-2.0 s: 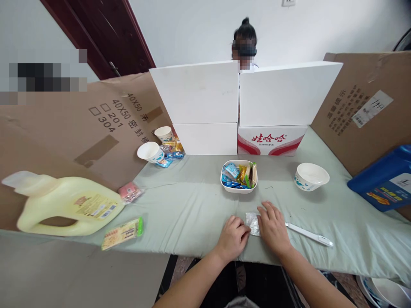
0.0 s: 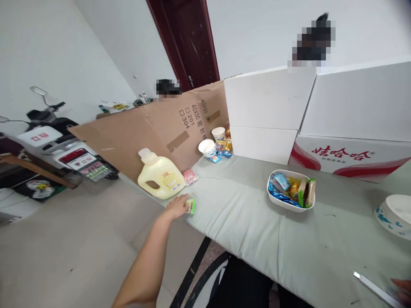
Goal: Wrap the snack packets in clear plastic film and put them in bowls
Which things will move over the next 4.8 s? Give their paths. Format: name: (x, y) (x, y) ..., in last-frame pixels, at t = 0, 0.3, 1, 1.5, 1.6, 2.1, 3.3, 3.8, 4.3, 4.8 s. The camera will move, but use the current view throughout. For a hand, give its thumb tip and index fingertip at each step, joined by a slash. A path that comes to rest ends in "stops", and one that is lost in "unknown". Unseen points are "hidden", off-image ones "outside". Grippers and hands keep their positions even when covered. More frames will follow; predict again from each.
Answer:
green-edged wafer snack packets: (189, 206) (212, 210) (288, 248) (297, 248) (299, 249) (297, 249) (298, 251) (305, 253) (287, 246) (293, 232)
clear plastic film wrapper: (189, 206) (213, 210) (292, 250) (303, 249) (305, 251) (301, 248) (311, 274) (314, 281) (297, 267) (287, 262)
white utility knife: (378, 291) (371, 281) (375, 285) (361, 274) (326, 260) (368, 286) outside stops
left hand: (187, 206)/(191, 197) (211, 210)/(211, 206) (281, 257)/(282, 243) (286, 260)/(296, 252) (284, 257)/(294, 252) (277, 238)/(277, 238) (289, 270)/(291, 275) (292, 257)/(302, 240) (278, 252)/(288, 231) (286, 235)/(292, 227)

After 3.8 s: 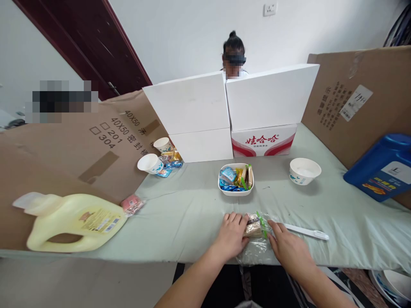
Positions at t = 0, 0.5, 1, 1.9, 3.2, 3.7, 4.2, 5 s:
green-edged wafer snack packets: (254, 227) (239, 229) (243, 215) hidden (239, 177) stops
clear plastic film wrapper: (257, 246) (243, 243) (239, 243) (232, 236) (243, 235) (245, 233) (237, 232) (239, 231)
left hand: (246, 235)/(250, 217) (233, 238)/(239, 216) (238, 220)/(242, 211) unknown
right hand: (270, 231)/(266, 222) (253, 239)/(253, 215) (253, 238)/(252, 216) (253, 238)/(252, 216) (254, 239)/(250, 236) (246, 236)/(248, 206) (263, 265)/(252, 232) (269, 228)/(268, 221)

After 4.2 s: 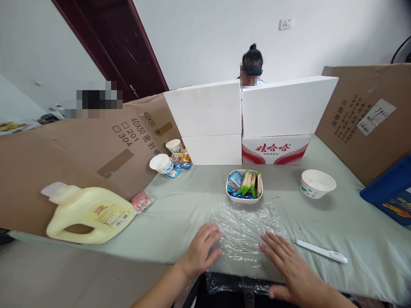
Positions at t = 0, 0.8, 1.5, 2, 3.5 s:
left hand: (218, 250)/(223, 233) (214, 230)/(215, 221) (213, 222)/(211, 214) (234, 231)/(238, 225) (210, 241)/(214, 244)
right hand: (270, 281)/(260, 243) (279, 241)/(277, 233) (274, 224)/(272, 217) (273, 224)/(271, 217) (283, 251)/(279, 251)

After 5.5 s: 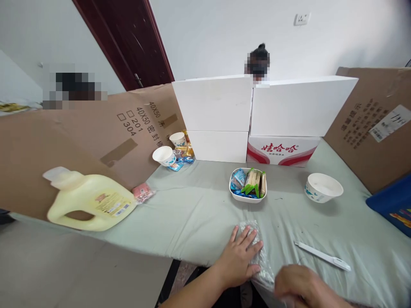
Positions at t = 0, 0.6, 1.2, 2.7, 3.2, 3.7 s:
clear plastic film wrapper: (257, 251) (251, 249) (252, 249) (245, 235) (252, 234) (262, 244)
left hand: (259, 271)/(263, 244) (242, 249)/(250, 240) (246, 243)/(252, 235) (238, 242)/(245, 227) (243, 242)/(246, 243) (233, 242)/(236, 237)

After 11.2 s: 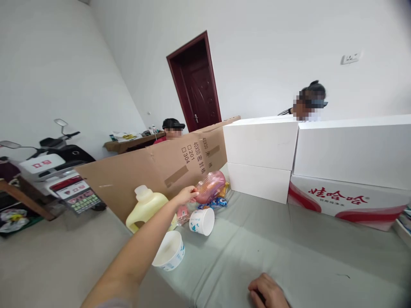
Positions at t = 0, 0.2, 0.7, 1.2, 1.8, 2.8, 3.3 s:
translucent pink plastic bowl: (210, 187) (210, 188) (223, 194) (306, 231) stops
white paper bowl with blue print: (202, 222) (202, 222) (202, 222) (202, 222) (202, 239) outside (395, 277)
left hand: (202, 193)/(198, 194) (201, 193)/(198, 195) (212, 201)/(212, 204) (296, 251)/(299, 249) (200, 235)/(202, 221) (241, 232)/(233, 209) (231, 229)/(237, 226)
right hand: (253, 290)/(250, 295) (254, 292)/(250, 297) (255, 295)/(250, 297) (256, 299)/(247, 290) (256, 291)/(251, 294) outside outside

